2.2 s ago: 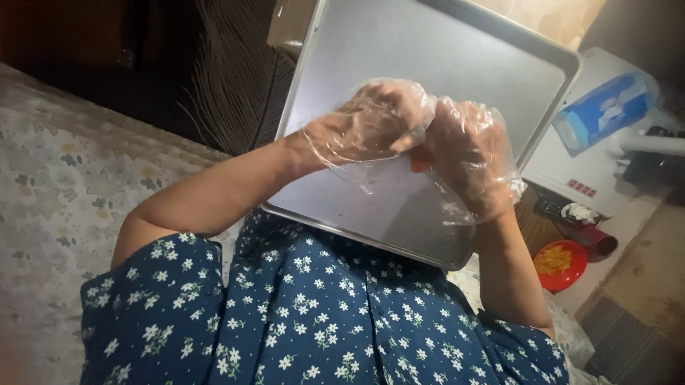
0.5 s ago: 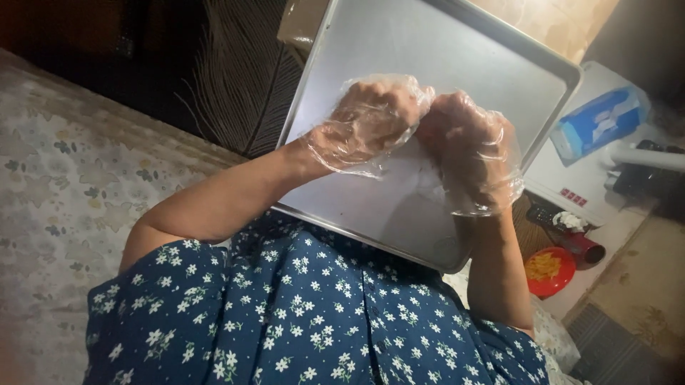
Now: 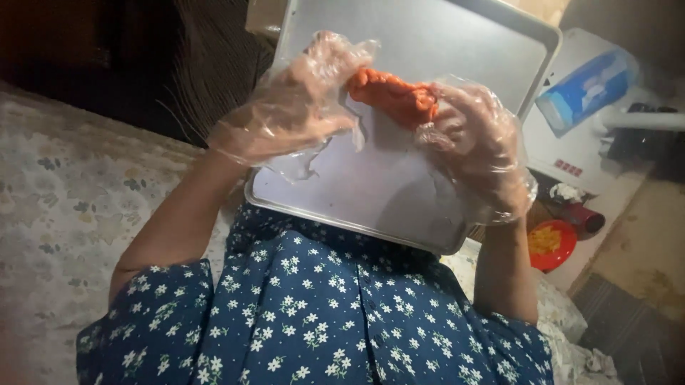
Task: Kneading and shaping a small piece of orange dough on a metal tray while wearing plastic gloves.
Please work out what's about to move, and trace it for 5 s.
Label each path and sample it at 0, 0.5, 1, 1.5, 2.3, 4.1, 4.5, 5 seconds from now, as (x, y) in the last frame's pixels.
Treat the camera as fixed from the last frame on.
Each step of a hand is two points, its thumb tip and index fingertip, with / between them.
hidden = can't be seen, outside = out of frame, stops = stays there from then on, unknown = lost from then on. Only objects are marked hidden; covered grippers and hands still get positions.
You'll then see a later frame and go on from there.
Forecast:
orange dough: (394, 97) (396, 100) (399, 103) (397, 105) (403, 99) (418, 92) stops
left hand: (360, 117)/(366, 53) (380, 91)/(391, 82) (376, 131)/(371, 75) (434, 92)/(515, 37) (324, 115)/(354, 67) (357, 81)/(406, 87) (385, 105)/(391, 112) (370, 79)/(411, 79)
right hand: (417, 134)/(433, 89) (409, 120)/(416, 101) (442, 122)/(430, 84) (545, 116)/(573, 38) (415, 100)/(419, 105) (410, 116)/(419, 96) (408, 124)/(416, 90) (406, 143)/(422, 79)

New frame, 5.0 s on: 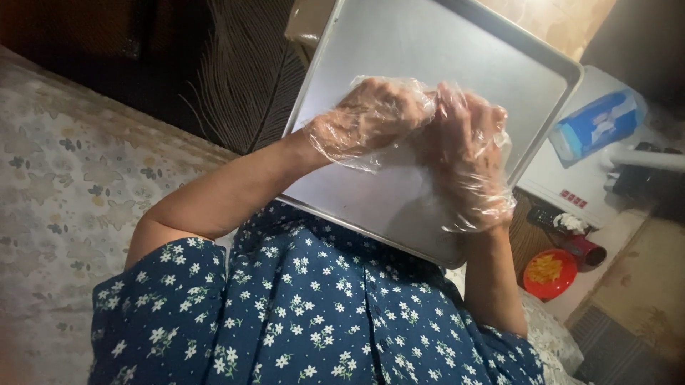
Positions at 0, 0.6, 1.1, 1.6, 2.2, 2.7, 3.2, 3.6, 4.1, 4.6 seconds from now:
orange dough: (439, 108) (437, 108) (424, 126) (431, 121) (441, 114) (434, 109) (434, 107) (440, 102) (435, 111) (430, 119)
left hand: (395, 90)/(435, 93) (422, 114)/(432, 99) (419, 177)/(413, 110) (388, 99)/(394, 96) (386, 121)/(412, 114) (410, 82)/(426, 102) (420, 99)/(439, 94) (436, 129)/(422, 118) (417, 99)/(417, 105) (409, 147)/(404, 75)
right hand: (424, 154)/(447, 94) (474, 143)/(454, 131) (426, 157)/(438, 133) (476, 135)/(444, 111) (496, 164)/(461, 97) (467, 148)/(467, 113) (450, 107)/(446, 97) (455, 152)/(481, 82) (424, 103)/(432, 104) (440, 148)/(473, 97)

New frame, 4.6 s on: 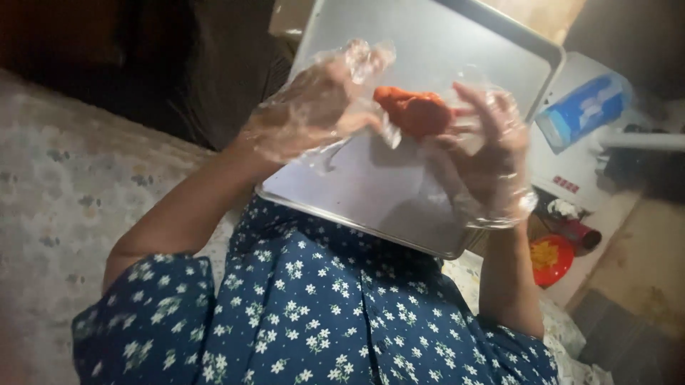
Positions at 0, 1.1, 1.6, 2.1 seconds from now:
orange dough: (415, 111) (422, 118) (383, 106) hidden
left hand: (396, 140)/(387, 69) (400, 108)/(383, 128) (351, 119)/(338, 109) (360, 129)/(374, 74)
right hand: (426, 139)/(454, 87) (409, 134)/(430, 111) (384, 128)/(385, 97) (375, 109)/(382, 111)

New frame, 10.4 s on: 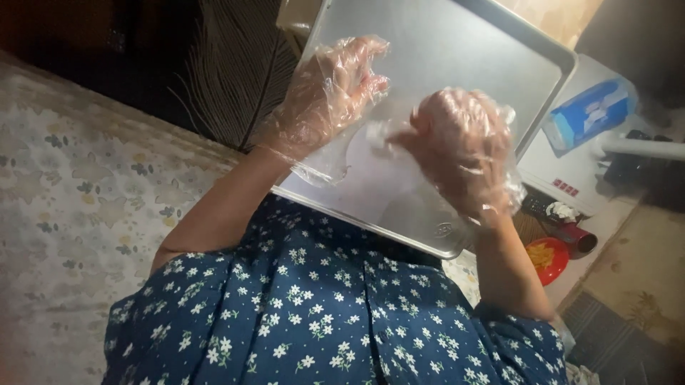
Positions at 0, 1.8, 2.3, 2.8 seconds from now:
orange dough: hidden (397, 95) (414, 107) (427, 117)
left hand: (379, 81)/(383, 51) (330, 52)/(371, 33) (356, 74)/(371, 30) (339, 56)/(371, 35)
right hand: (387, 133)/(418, 132) (399, 116)/(381, 86) (396, 114)/(408, 127) (455, 109)/(451, 88)

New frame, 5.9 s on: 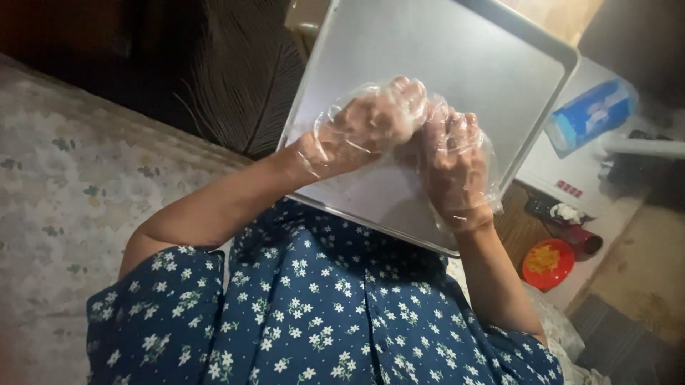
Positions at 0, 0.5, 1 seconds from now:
left hand: (398, 187)/(431, 163) (405, 124)/(400, 129) (402, 120)/(422, 95)
right hand: (437, 123)/(442, 105) (426, 130)/(437, 126) (426, 144)/(449, 96)

